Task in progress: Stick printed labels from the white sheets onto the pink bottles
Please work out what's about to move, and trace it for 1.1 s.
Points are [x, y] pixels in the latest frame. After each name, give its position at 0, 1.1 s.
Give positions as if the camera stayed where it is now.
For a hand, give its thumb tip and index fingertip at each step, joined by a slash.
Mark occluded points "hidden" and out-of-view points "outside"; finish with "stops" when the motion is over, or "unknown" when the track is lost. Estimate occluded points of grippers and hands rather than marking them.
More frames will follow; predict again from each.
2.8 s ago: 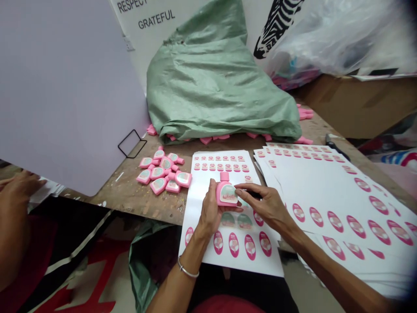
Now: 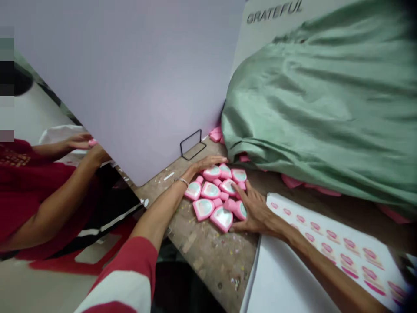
right hand: [232, 228]/[234, 184] outside

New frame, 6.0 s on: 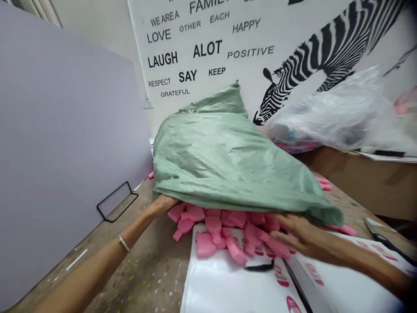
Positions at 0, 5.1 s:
large green sack: [225, 161] [216, 138]
heap of plain pink bottles: [231, 230] [221, 230]
right hand: [267, 237]/[257, 221] [271, 170]/[272, 178]

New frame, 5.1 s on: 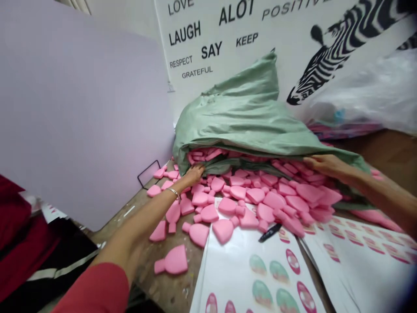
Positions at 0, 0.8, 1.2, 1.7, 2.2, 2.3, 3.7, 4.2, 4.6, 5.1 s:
pink bottle: [174, 261] [178, 257] outside outside outside outside hidden outside outside outside
large green sack: [244, 122] [248, 135] stops
black tweezers: [270, 232] [272, 253] outside outside [278, 306] [279, 307] outside outside outside outside
pale green label: [287, 302] [287, 302] [287, 302] [287, 302] hidden hidden outside outside outside outside
left hand: [203, 175]/[206, 169] [163, 279]/[167, 262] outside outside/[246, 310] outside outside unknown
right hand: [303, 157]/[303, 166] [278, 268]/[275, 259] outside outside outside/[275, 305] outside/[275, 305] outside outside outside outside/[251, 291]

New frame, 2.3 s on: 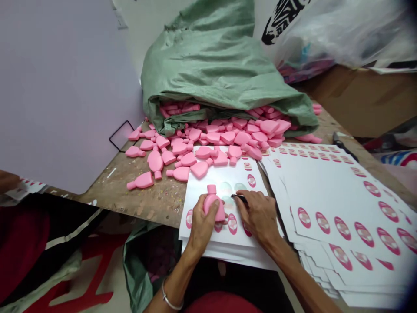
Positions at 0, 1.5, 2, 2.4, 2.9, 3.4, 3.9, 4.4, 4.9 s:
pink bottle: [214, 207] hidden [217, 211] [215, 217] [213, 225] [167, 196] [163, 194] stops
pink bottle: [200, 170] [200, 170] [200, 170] [200, 170] [200, 170] [198, 171] [221, 211] [235, 211] [229, 212]
black tweezers: [240, 198] [250, 206] [244, 210] [244, 209] [237, 198] [210, 168] [263, 196] [261, 205] [258, 205]
pale green label: hidden [230, 209] [219, 213] [219, 212] [215, 227] [164, 196] stops
right hand: [237, 198]/[237, 195] [240, 205]/[239, 203] [228, 210]/[225, 203] [226, 209]/[223, 203] [219, 207]/[221, 191] [213, 169]/[207, 167] [259, 197]/[254, 192] [260, 204]/[258, 205] [257, 205]/[257, 205]

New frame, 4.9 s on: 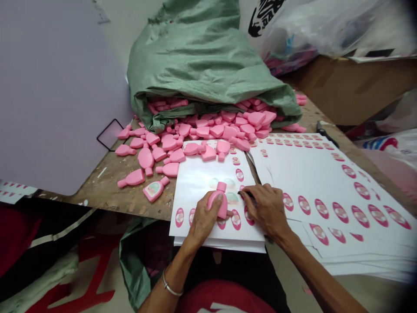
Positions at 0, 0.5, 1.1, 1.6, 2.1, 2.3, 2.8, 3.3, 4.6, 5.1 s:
pink bottle: [218, 202] [218, 202] [218, 202] [217, 202] [216, 203] [215, 203] [213, 201] [186, 215] hidden hidden
pink bottle: [169, 170] [169, 170] [169, 170] [169, 170] [169, 170] [169, 170] [169, 170] [169, 170] [168, 161] [206, 187]
black tweezers: [246, 194] [246, 195] [246, 195] [251, 196] [242, 201] [242, 202] [237, 198] [235, 181] [243, 183] [231, 180]
pale green label: [232, 198] [232, 198] [232, 198] [232, 198] [219, 205] [217, 205] [216, 203] [189, 218] hidden hidden
left hand: [223, 195]/[225, 195] [222, 195]/[225, 196] [222, 194]/[225, 195] [222, 195]/[224, 194] [201, 191]/[223, 199] [200, 191]/[219, 195] [221, 202]/[223, 195] [189, 208]/[195, 205] [171, 160]/[163, 158] [210, 178]/[211, 180]
right hand: [244, 193]/[244, 193] [241, 195]/[242, 194] [241, 193]/[243, 193] [240, 194]/[246, 195] [226, 200]/[224, 193] [225, 201]/[223, 193] [228, 197]/[228, 185] [218, 190]/[224, 176] [241, 182]/[241, 185] [229, 179]/[229, 181]

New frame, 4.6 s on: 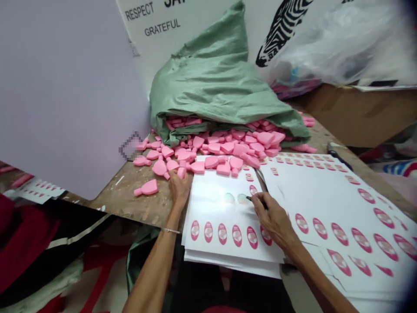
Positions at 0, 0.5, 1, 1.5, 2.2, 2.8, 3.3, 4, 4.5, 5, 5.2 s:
pink bottle: [181, 174] [218, 201] [219, 201] [219, 203] [220, 204] [188, 253] hidden hidden hidden hidden hidden
pink bottle: [223, 169] [223, 169] [223, 169] [223, 169] [223, 169] [223, 169] [231, 180] [240, 201] [240, 200] [239, 201] [235, 199]
black tweezers: [255, 200] [243, 196] [240, 196] [248, 200] [245, 203] [246, 182] [250, 181] [257, 194] [257, 194] [258, 195] [269, 191]
pale green label: [229, 198] [229, 198] [229, 198] [223, 201] [223, 205] [191, 257] hidden hidden hidden hidden hidden
pale green label: [243, 200] [243, 200] [243, 200] [243, 200] [243, 200] [243, 200] [243, 200] hidden hidden [249, 196] [248, 190]
left hand: [184, 172]/[177, 171] [223, 193]/[223, 195] [223, 194]/[223, 195] [205, 191]/[224, 197] [220, 197]/[227, 197] [193, 242]/[200, 245] [193, 233]/[195, 223] [242, 191]/[241, 195] [242, 191]/[241, 195] [239, 191]/[240, 194] [235, 189]/[238, 194]
right hand: [253, 199]/[253, 202] [240, 194]/[240, 197] [235, 196]/[239, 196] [234, 197]/[233, 189] [230, 200]/[228, 196] [232, 183]/[236, 177] [242, 188]/[244, 184] [255, 194]/[254, 194] [250, 193]/[254, 194] [248, 194]/[254, 194] [255, 188]/[261, 192]

